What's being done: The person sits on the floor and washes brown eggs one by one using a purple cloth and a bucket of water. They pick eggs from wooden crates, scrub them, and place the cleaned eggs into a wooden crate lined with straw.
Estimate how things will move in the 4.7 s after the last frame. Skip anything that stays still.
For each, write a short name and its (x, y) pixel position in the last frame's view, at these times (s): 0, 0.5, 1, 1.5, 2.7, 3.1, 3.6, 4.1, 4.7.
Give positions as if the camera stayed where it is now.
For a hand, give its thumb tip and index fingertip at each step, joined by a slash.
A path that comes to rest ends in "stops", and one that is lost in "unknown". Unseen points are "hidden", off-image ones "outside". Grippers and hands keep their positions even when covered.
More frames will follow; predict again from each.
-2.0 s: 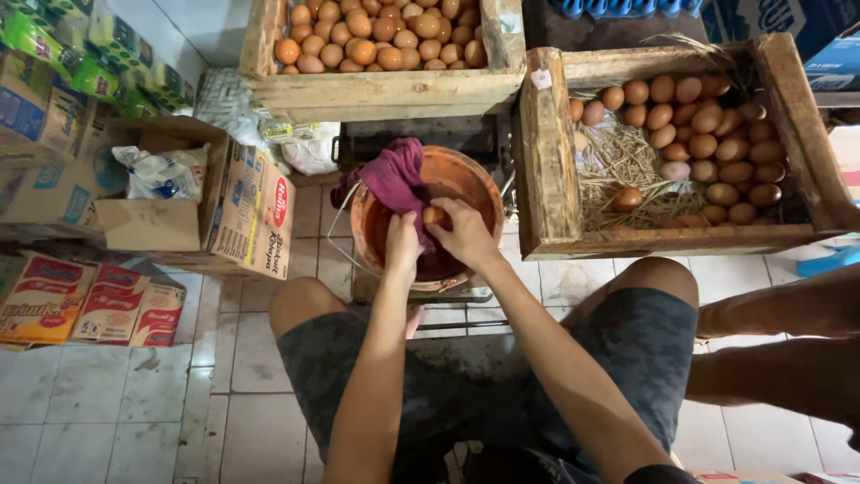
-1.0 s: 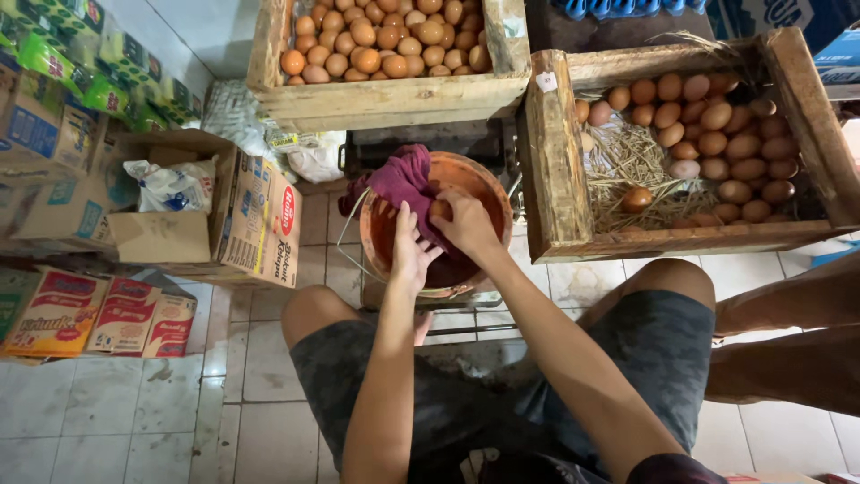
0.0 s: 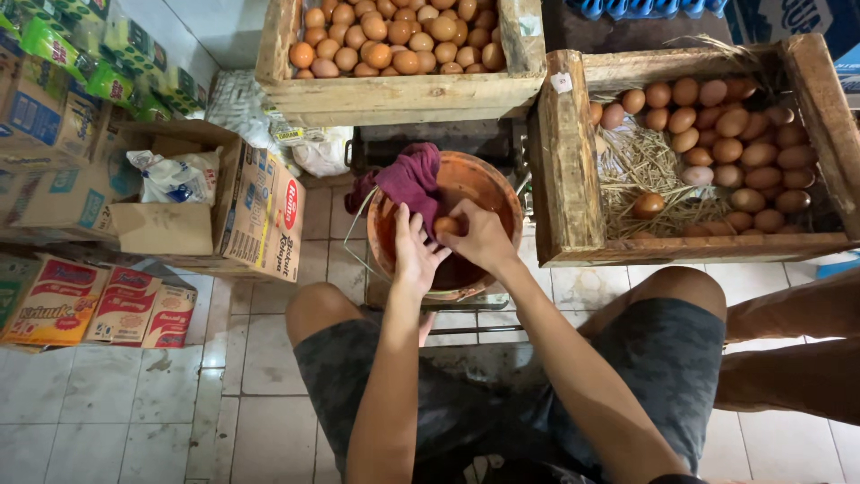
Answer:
brown egg: (446, 226) (439, 220) (443, 215) (446, 209) (450, 219) (439, 224) (444, 220) (453, 220) (454, 172)
left hand: (400, 201)/(418, 215) (400, 200)/(417, 215) (401, 200)/(418, 215) (399, 202)/(415, 217) (396, 202)/(416, 216) (395, 200)/(417, 215) (400, 202)/(420, 217) (408, 203)/(425, 221) (459, 191)/(453, 167)
right hand: (440, 241)/(449, 217) (431, 233)/(433, 210) (435, 226)/(437, 202) (436, 218)/(441, 194) (439, 228)/(448, 205) (433, 238)/(438, 214) (439, 235)/(444, 214) (448, 229)/(453, 214) (456, 200)/(456, 165)

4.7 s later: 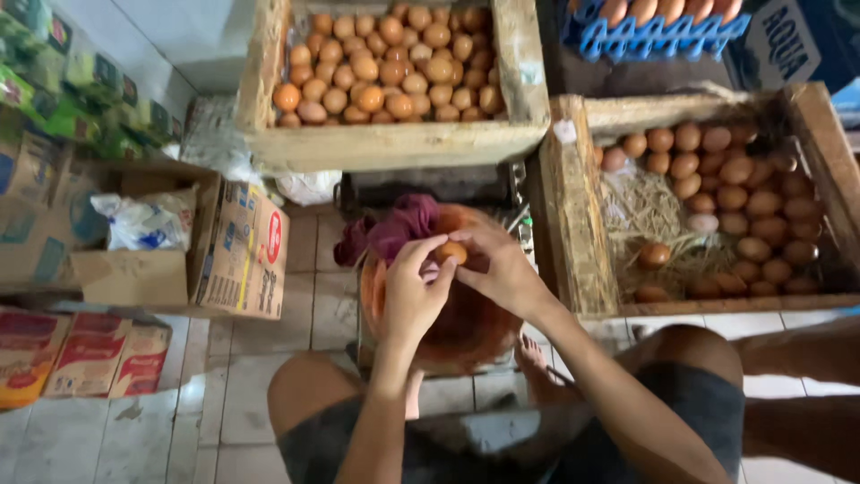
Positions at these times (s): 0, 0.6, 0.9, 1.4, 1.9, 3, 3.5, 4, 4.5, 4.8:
brown egg: (451, 253) (441, 95) (435, 91) (430, 101) (433, 96) hidden hidden hidden hidden hidden
left hand: (454, 260)/(447, 234) (449, 116)/(436, 96) (438, 110)/(426, 97) (418, 115)/(414, 109) (433, 115)/(424, 105) (447, 318)/(438, 315) (443, 327)/(437, 331) (438, 333)/(435, 335) (450, 335)/(447, 318) (489, 319)/(493, 299)
right hand: (452, 270)/(451, 234) (447, 122)/(444, 92) (433, 115)/(429, 93) (427, 123)/(428, 104) (453, 112)/(461, 106) (457, 319)/(455, 309) (465, 322)/(468, 314) (468, 329)/(471, 319) (463, 334)/(463, 317) (494, 318)/(492, 301)

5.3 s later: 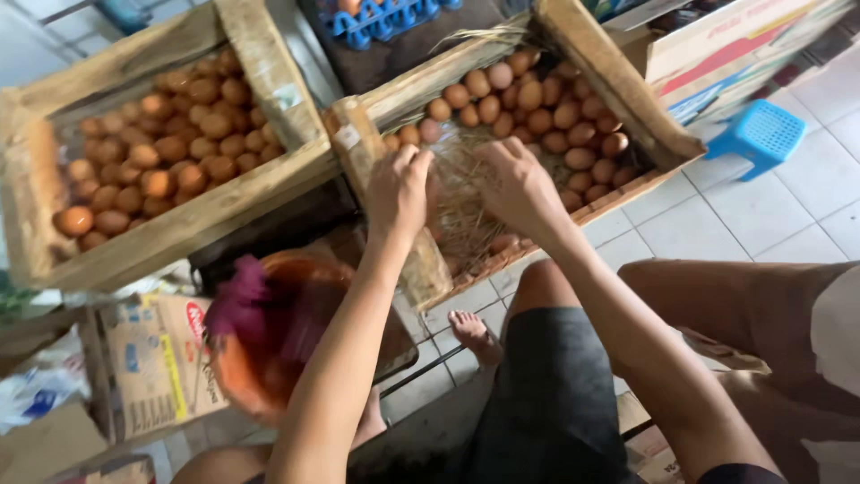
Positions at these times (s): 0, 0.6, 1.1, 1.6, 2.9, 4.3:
brown egg: hidden (533, 97) (531, 102) (525, 119) (317, 325) (308, 323)
left hand: (430, 178)/(429, 167) (449, 114)/(458, 98) (451, 109)/(458, 91) (449, 108)/(450, 98) (322, 373)/(319, 358) (310, 336)/(300, 325)
right hand: (477, 187)/(477, 153) (534, 117)/(531, 77) (537, 118)/(530, 80) (520, 137)/(527, 106) (322, 342)/(304, 315) (308, 339)/(299, 309)

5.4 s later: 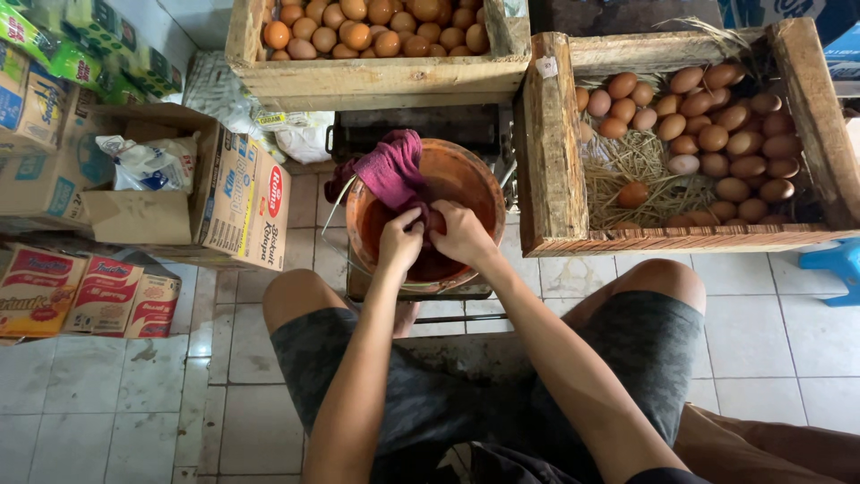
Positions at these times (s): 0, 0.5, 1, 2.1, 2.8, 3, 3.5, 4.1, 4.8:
brown egg: (435, 218) (438, 213) (436, 211) (439, 211) (439, 209) (443, 204) (435, 202) (441, 212) (447, 204)
left hand: (420, 220)/(417, 208) (430, 220)/(422, 205) (423, 216)/(417, 206) (431, 229)/(422, 207) (429, 230)/(418, 203) (427, 230)/(421, 205) (426, 228)/(420, 202) (428, 230)/(424, 202) (434, 231)/(428, 202)
right hand: (430, 233)/(429, 207) (435, 226)/(435, 201) (430, 224)/(433, 195) (433, 211)/(440, 198) (430, 217)/(435, 196) (435, 212)/(443, 192) (434, 207)/(437, 187) (432, 218)/(439, 199) (442, 206)/(444, 195)

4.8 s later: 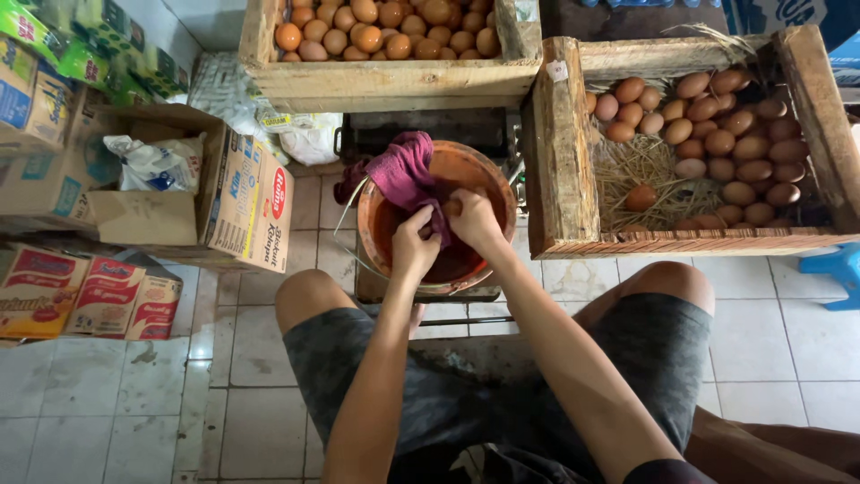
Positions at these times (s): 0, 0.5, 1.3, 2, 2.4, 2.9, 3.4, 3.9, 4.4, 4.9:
brown egg: (451, 207) (447, 202) (447, 206) (437, 216) (448, 209) (447, 198) (449, 196) (446, 209) stops
left hand: (439, 233)/(434, 204) (439, 230)/(433, 199) (435, 232)/(428, 201) (422, 199)/(420, 196) (427, 211)/(425, 202) (424, 213)/(424, 201) (424, 213)/(425, 200) (426, 216)/(425, 203) (429, 205)/(431, 204) (437, 222)/(420, 199)
right hand: (447, 208)/(449, 198) (445, 196)/(450, 190) (440, 208)/(442, 199) (427, 225)/(427, 202) (440, 208)/(442, 198) (439, 202)/(450, 187) (439, 198)/(452, 185) (441, 209)/(443, 200) (439, 210)/(446, 198) (436, 212)/(444, 193)

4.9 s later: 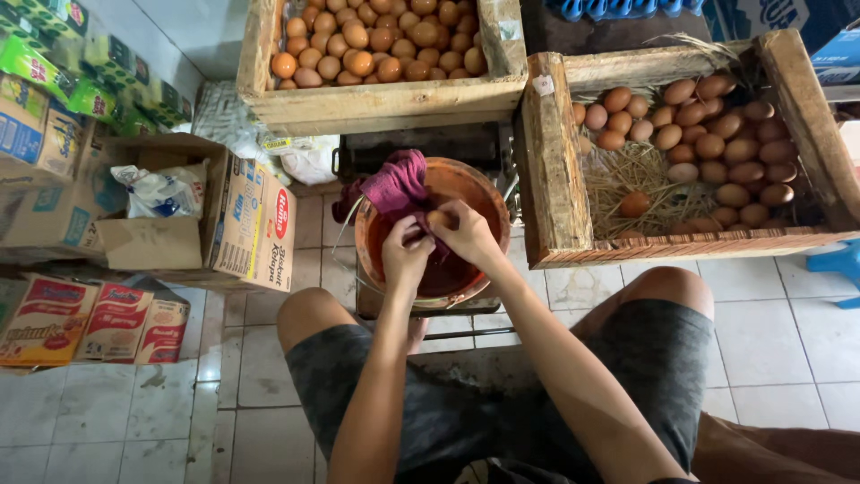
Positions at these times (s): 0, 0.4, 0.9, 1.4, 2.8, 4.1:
left hand: (432, 236)/(415, 214) (445, 239)/(426, 211) (440, 242)/(423, 217) (449, 244)/(431, 216) (442, 235)/(429, 224) (440, 234)/(428, 225)

